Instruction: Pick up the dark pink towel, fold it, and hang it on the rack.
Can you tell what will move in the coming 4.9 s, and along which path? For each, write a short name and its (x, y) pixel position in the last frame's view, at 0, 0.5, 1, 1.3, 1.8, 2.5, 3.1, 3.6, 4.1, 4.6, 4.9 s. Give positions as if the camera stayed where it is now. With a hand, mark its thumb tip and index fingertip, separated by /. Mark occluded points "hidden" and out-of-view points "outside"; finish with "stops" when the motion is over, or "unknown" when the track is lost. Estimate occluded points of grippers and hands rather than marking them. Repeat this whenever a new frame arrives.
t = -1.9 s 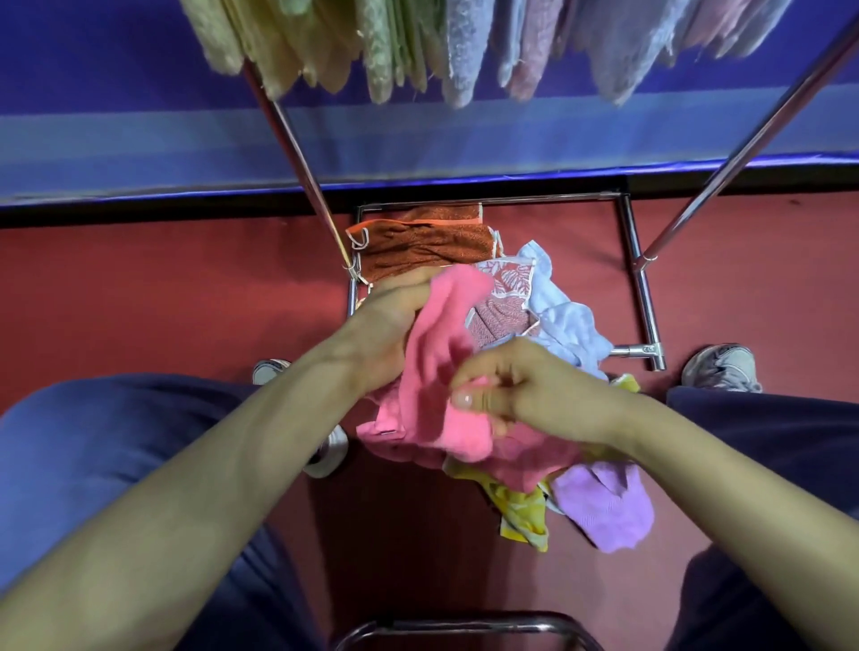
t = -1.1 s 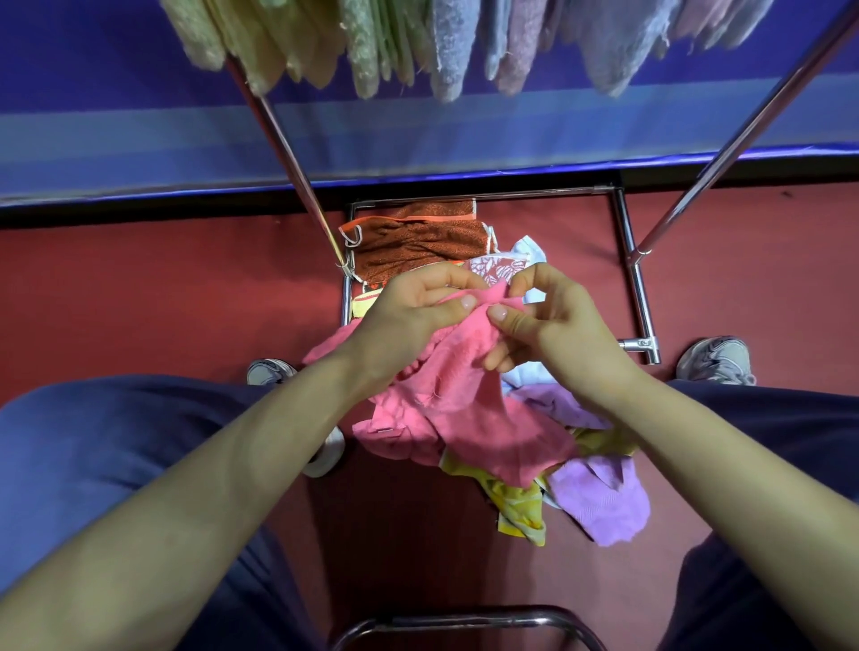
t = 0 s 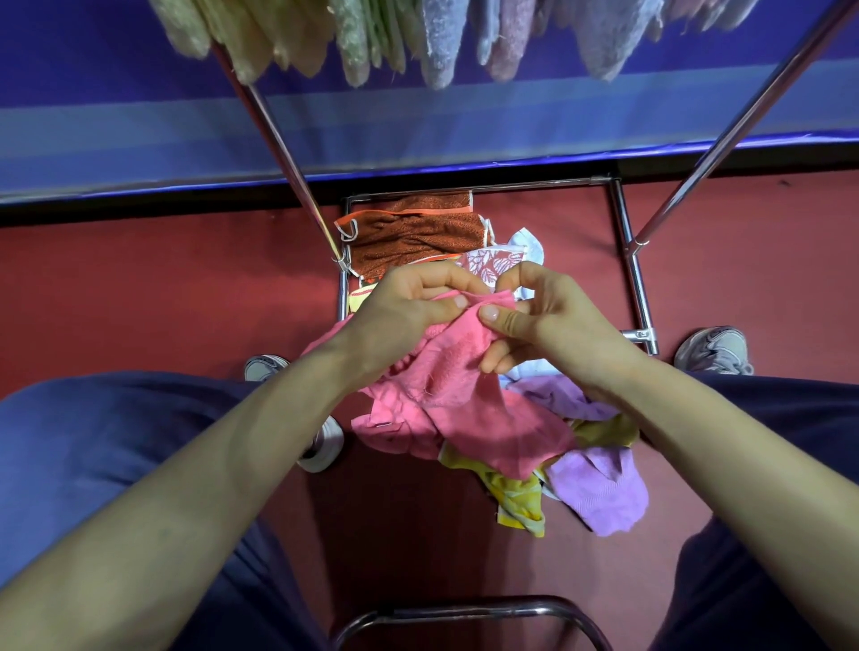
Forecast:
dark pink towel: (472, 389) (482, 373) (503, 380) (503, 377) (500, 375) (496, 396) (494, 385) (487, 398) (484, 401) (486, 414) (485, 411)
left hand: (462, 304)/(483, 299) (422, 344)/(439, 347) (453, 366)/(526, 296) (450, 370)/(503, 344) (439, 362)/(470, 356) (483, 338)/(466, 337) (478, 329)/(450, 336) (445, 300)/(464, 300) (443, 299)/(458, 299) (455, 315)/(466, 312) (446, 324)/(473, 319)
right hand: (480, 313)/(496, 299) (521, 281)/(547, 271) (551, 268)/(575, 267) (550, 268)/(572, 264) (531, 274)/(549, 266) (494, 320)/(515, 307) (514, 293)/(540, 282) (481, 349)/(497, 329) (478, 358)/(481, 342) (490, 380)/(466, 375) (503, 382)/(491, 374)

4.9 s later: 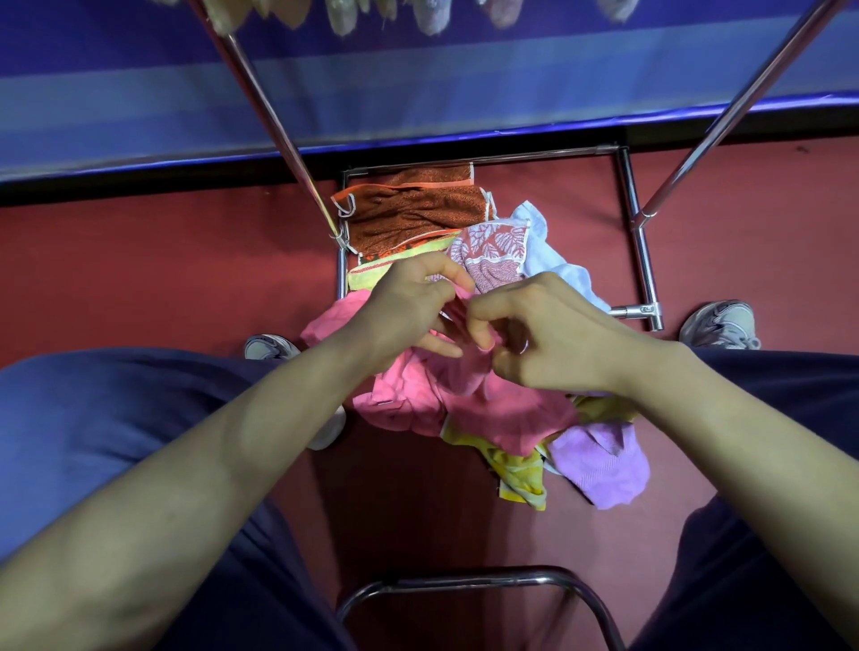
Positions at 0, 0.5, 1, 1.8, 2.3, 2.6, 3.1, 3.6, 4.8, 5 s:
dark pink towel: (486, 387) (483, 377) (485, 368) (489, 370) (490, 375) (490, 377) (490, 380) (503, 427) (771, 544) (762, 589)
left hand: (446, 298)/(473, 292) (433, 287)/(446, 303) (452, 304)/(455, 294) (473, 315)/(461, 297) (483, 317)/(478, 303) (482, 314)/(481, 300) (482, 332)/(471, 317) (520, 323)/(493, 305) (586, 387)/(568, 375) (493, 402)/(456, 421)
right hand: (505, 356)/(492, 348) (501, 347)/(504, 339) (514, 318)/(523, 309) (517, 292)/(504, 289) (510, 302)/(499, 299) (487, 325)/(488, 293) (499, 318)/(500, 309) (541, 316)/(557, 309) unknown

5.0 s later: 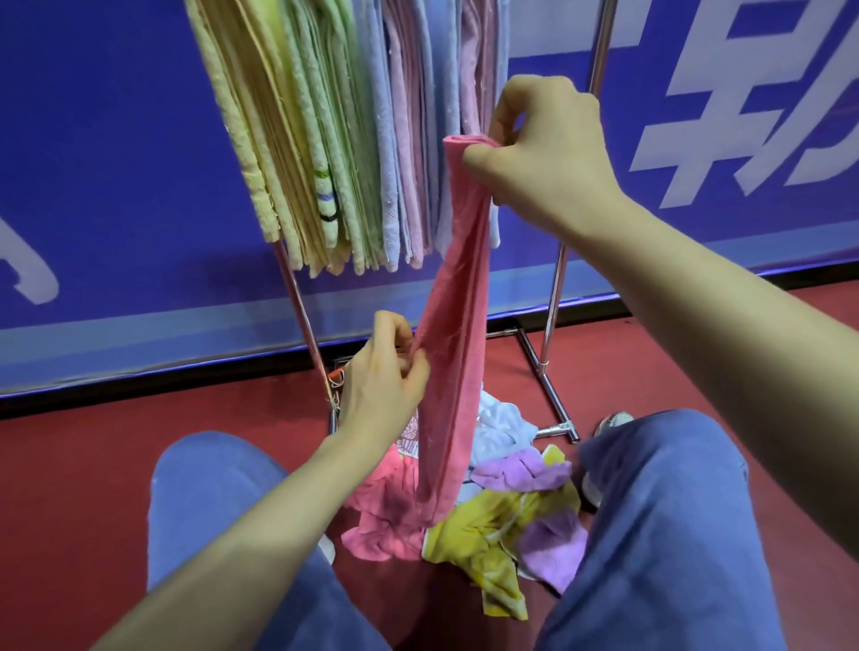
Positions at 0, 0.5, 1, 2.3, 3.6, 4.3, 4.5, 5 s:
dark pink towel: (454, 333) (462, 334) (469, 328) (485, 338) (471, 390) (490, 361) (459, 339) (450, 343)
left hand: (418, 356)/(404, 344) (473, 362)/(465, 357) (450, 340)/(434, 325) (464, 359)/(450, 339) (417, 309)/(451, 324) (455, 344)/(466, 319) (447, 333)/(451, 310) (436, 328)/(428, 311)
right hand: (477, 146)/(498, 147) (480, 147)/(453, 146) (500, 140)/(491, 157) (518, 152)/(510, 171) (478, 317)/(460, 317) (467, 304)/(489, 283) (467, 338)/(468, 317) (458, 339)/(465, 325)

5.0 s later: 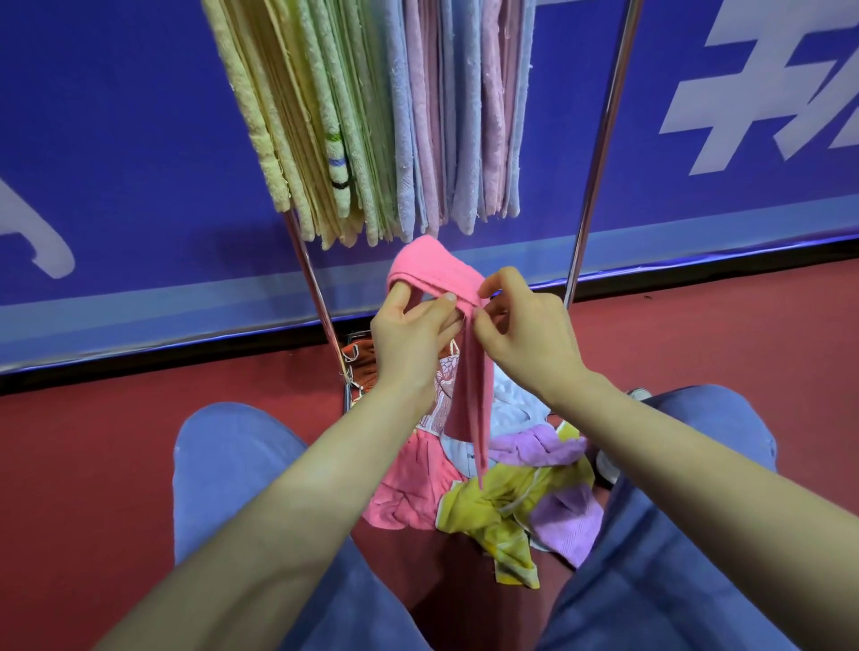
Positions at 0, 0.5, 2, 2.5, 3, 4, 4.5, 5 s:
dark pink towel: (468, 315) (464, 298) (458, 340) (463, 348) (464, 355) (462, 352) (458, 342) (460, 337)
left hand: (454, 300)/(445, 282) (454, 307)/(438, 289) (444, 304)/(437, 311) (453, 309)/(443, 314) (453, 320)/(460, 317) (456, 325)/(445, 330) (457, 294)/(443, 315) (456, 306)/(451, 300)
right hand: (477, 312)/(485, 297) (466, 323)/(485, 319) (456, 314)/(475, 304) (470, 309)/(489, 302) (450, 298)/(464, 278) (474, 300)/(469, 274) (466, 315)/(483, 304) (473, 315)/(487, 315)

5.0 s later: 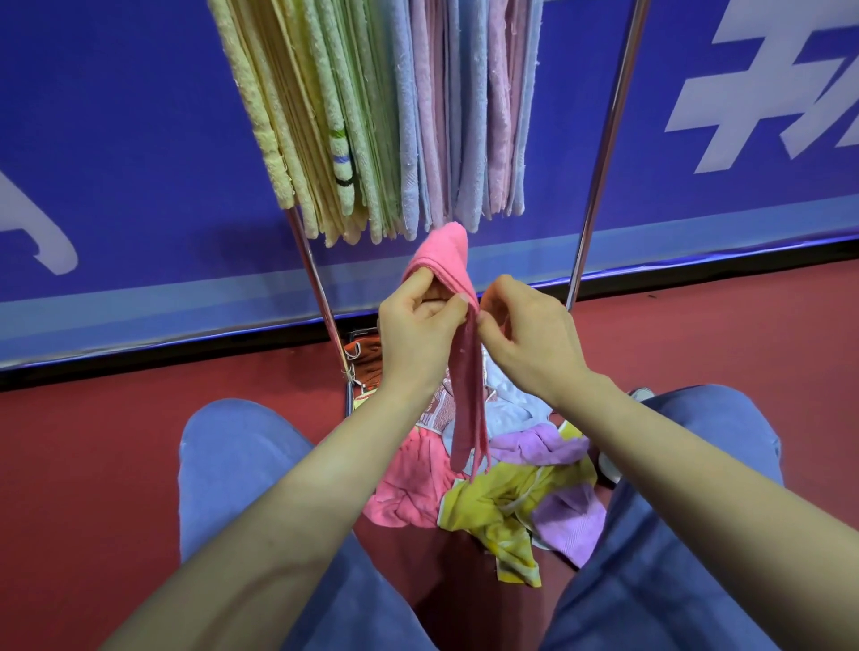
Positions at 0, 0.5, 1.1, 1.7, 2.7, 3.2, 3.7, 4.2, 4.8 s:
dark pink towel: (464, 336) (464, 341) (463, 347) (470, 397) (474, 406) (479, 414) (496, 416) (508, 421) (510, 382)
left hand: (461, 304)/(455, 299) (466, 312)/(458, 312) (460, 314)/(447, 322) (444, 353)/(461, 354) (454, 358)/(502, 358) (471, 373)/(477, 378) (476, 385)/(489, 366) (487, 425)/(501, 404) (485, 429)/(484, 414)
right hand: (478, 314)/(492, 314) (475, 306)/(480, 307) (491, 319)/(473, 322) (474, 314)/(466, 313) (488, 330)/(505, 337) (471, 356)/(478, 362) (469, 352)/(473, 371) (463, 353)/(523, 339) (476, 331)/(538, 307)

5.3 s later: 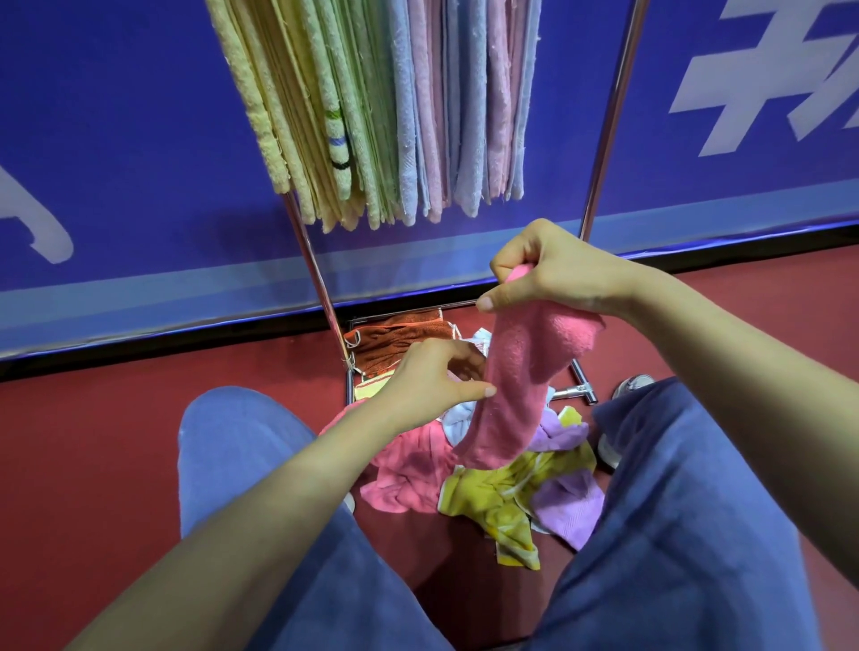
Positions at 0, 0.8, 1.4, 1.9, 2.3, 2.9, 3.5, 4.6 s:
dark pink towel: (523, 362) (517, 342) (552, 112) outside outside outside outside outside
left hand: (492, 390)/(485, 376) (477, 384)/(467, 362) (444, 199)/(538, 139) outside outside outside outside (578, 77)/(560, 42)
right hand: (477, 312)/(540, 284) (505, 290)/(554, 273) (614, 81)/(651, 48) (676, 5)/outside outside outside outside (588, 13)/(591, 18)

